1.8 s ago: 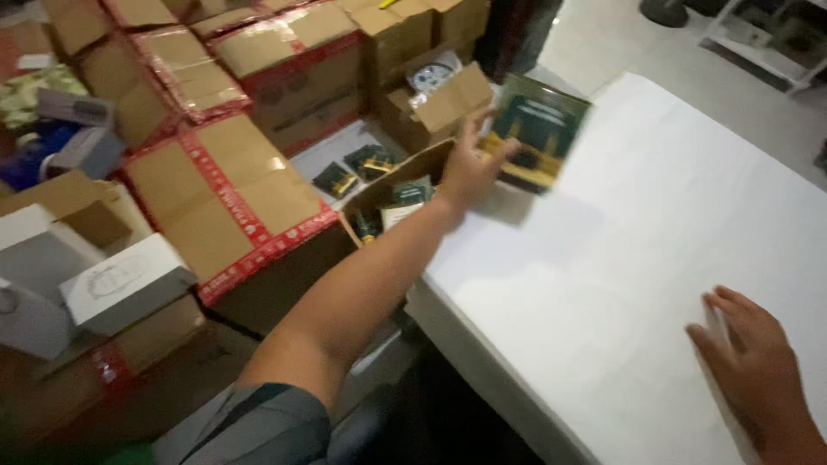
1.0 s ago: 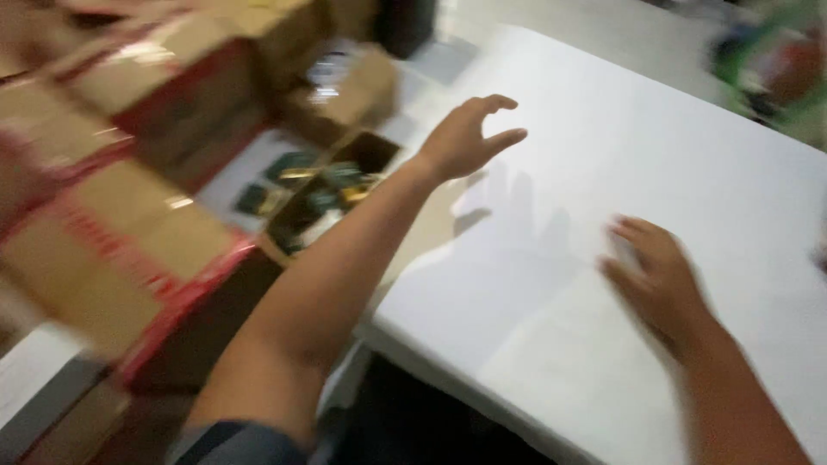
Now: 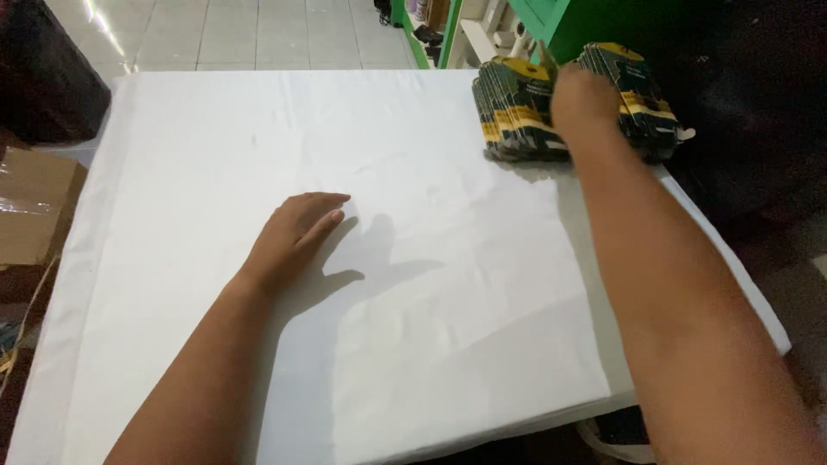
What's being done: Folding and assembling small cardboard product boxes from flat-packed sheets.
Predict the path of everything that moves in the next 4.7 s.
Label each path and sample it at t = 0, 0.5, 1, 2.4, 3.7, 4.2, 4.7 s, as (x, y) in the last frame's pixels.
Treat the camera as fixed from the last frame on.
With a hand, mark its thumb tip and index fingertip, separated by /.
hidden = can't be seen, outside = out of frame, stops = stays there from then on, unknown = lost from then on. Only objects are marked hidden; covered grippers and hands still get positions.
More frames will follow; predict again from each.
green and yellow cardboard box: (549, 75) (357, 113) (348, 172) (338, 185) (337, 204) (344, 203) (351, 194)
left hand: (356, 267)/(350, 203) (251, 165)/(316, 179) (323, 206)/(320, 179) (368, 236)/(291, 141) (334, 213)/(340, 183) (366, 247)/(335, 176) (351, 238)/(350, 220)
right hand: (570, 86)/(572, 88) (431, 133)/(436, 133) (409, 164)/(390, 144) (360, 222)/(409, 143) (358, 240)/(375, 200) (366, 227)/(385, 191) (362, 232)/(370, 210)

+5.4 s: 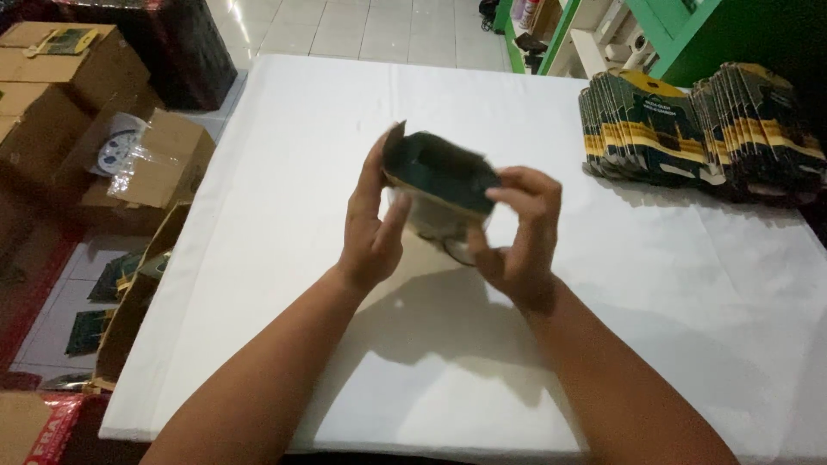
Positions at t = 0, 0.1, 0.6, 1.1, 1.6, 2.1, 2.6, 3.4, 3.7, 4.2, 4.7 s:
green and yellow cardboard box: (438, 187) (456, 182) (462, 189) (442, 193) (437, 187) (445, 173) (460, 178) (462, 200) (464, 201) (465, 202) (449, 193)
left hand: (404, 193)/(390, 127) (415, 198)/(410, 141) (466, 252)/(456, 188) (439, 238)/(449, 200) (446, 239)/(424, 213) (436, 221)/(420, 197) (429, 202)/(427, 181) (438, 229)/(420, 210) (442, 225)/(423, 214) (439, 221)/(421, 213) (430, 208)/(444, 179)
right hand: (468, 220)/(488, 200) (495, 189)/(511, 173) (463, 224)/(465, 203) (450, 250)/(451, 238) (443, 235)/(451, 235) (446, 256)/(437, 219) (500, 226)/(517, 182) (457, 208)/(463, 213) (464, 207)/(464, 211) (459, 210)/(473, 225) (468, 214)/(469, 165)

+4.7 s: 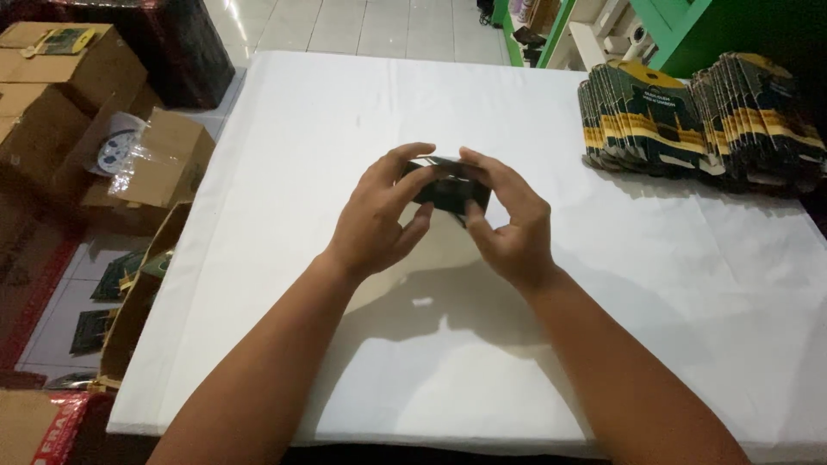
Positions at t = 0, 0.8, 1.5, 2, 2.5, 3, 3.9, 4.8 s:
green and yellow cardboard box: (447, 186) (441, 186) (445, 163) (433, 175) (442, 178) (450, 185) stops
left hand: (428, 201)/(442, 172) (446, 210)/(446, 196) (424, 188)/(413, 160) (415, 181)/(392, 142) (444, 232)/(401, 132) (466, 247)/(451, 192) (467, 248)/(443, 196) (470, 238)/(439, 192)
right hand: (466, 206)/(467, 158) (460, 197)/(471, 195) (476, 183)/(486, 157) (454, 208)/(489, 146) (437, 226)/(454, 180) (467, 219)/(477, 150) (456, 211)/(476, 149) (451, 217)/(478, 148)

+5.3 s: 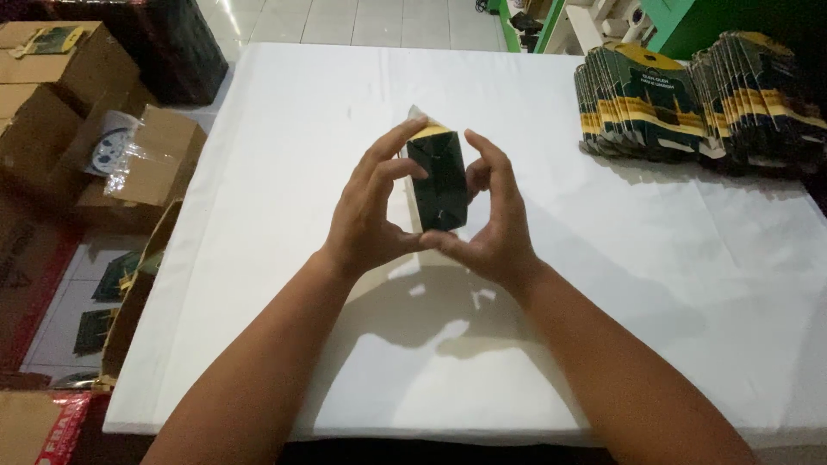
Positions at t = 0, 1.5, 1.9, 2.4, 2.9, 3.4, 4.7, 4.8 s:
green and yellow cardboard box: (435, 174) (448, 189) (447, 144) (460, 153) (417, 172) (432, 192) (425, 183) (426, 184)
left hand: (457, 240)/(423, 177) (456, 236)/(444, 167) (406, 171)/(379, 131) (413, 174)/(355, 108) (444, 214)/(388, 114) (446, 235)/(417, 129) (382, 179)/(416, 145) (383, 176)/(414, 149)
right hand: (423, 237)/(475, 134) (458, 223)/(477, 176) (482, 162)/(546, 110) (487, 159)/(530, 124) (465, 178)/(461, 143) (473, 201)/(467, 191) (448, 195)/(456, 160) (448, 193)/(456, 162)

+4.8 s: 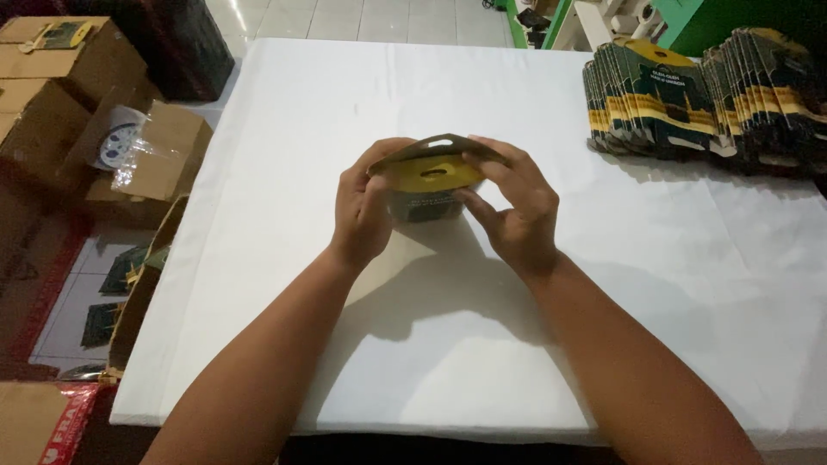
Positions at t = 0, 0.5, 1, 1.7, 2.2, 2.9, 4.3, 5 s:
green and yellow cardboard box: (433, 180) (427, 181) (430, 187) (431, 189) (433, 186) (182, 166) hidden hidden
green and yellow cardboard box: (676, 97) (676, 97) (676, 97) (676, 97) (676, 97) hidden (646, 104) (537, 19)
left hand: (390, 171)/(421, 144) (378, 173)/(412, 128) (434, 203)/(408, 183) (435, 186)/(431, 185) (433, 188)/(426, 178) (154, 196)/(120, 164) (438, 243)/(432, 206) (337, 137)/(398, 159)
right hand: (455, 189)/(464, 158) (456, 192)/(468, 149) (454, 198)/(481, 182) (425, 196)/(432, 155) (461, 190)/(473, 152) (432, 221)/(428, 214) (610, 103)/(658, 70) (569, 35)/(589, 54)

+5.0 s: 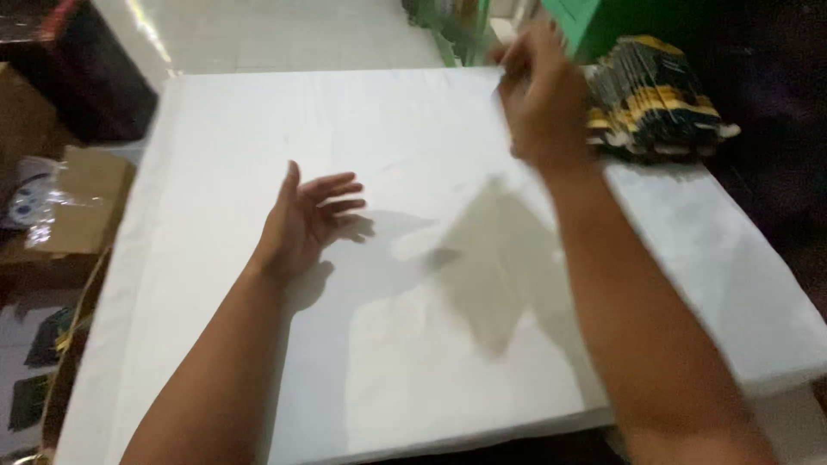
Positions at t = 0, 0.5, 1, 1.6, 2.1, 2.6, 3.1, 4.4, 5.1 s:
green and yellow cardboard box: (463, 36) (377, 169) (383, 181) (382, 181) (374, 203) (374, 203) (358, 198) (380, 196) (372, 183)
left hand: (288, 161)/(352, 176) (340, 185)/(340, 172) (373, 214)/(347, 172) (393, 230)/(344, 151) (377, 240)/(364, 196) (363, 216)/(364, 200) (353, 194)/(379, 185) (384, 236)/(382, 221) (328, 204)/(324, 143)
right hand: (492, 50)/(511, 65) (440, 168)/(424, 148) (430, 195)/(418, 155) (393, 205)/(444, 155) (389, 218)/(390, 186) (413, 209)/(407, 193) (385, 235)/(395, 204) (381, 234)/(387, 221) (408, 208)/(419, 181)

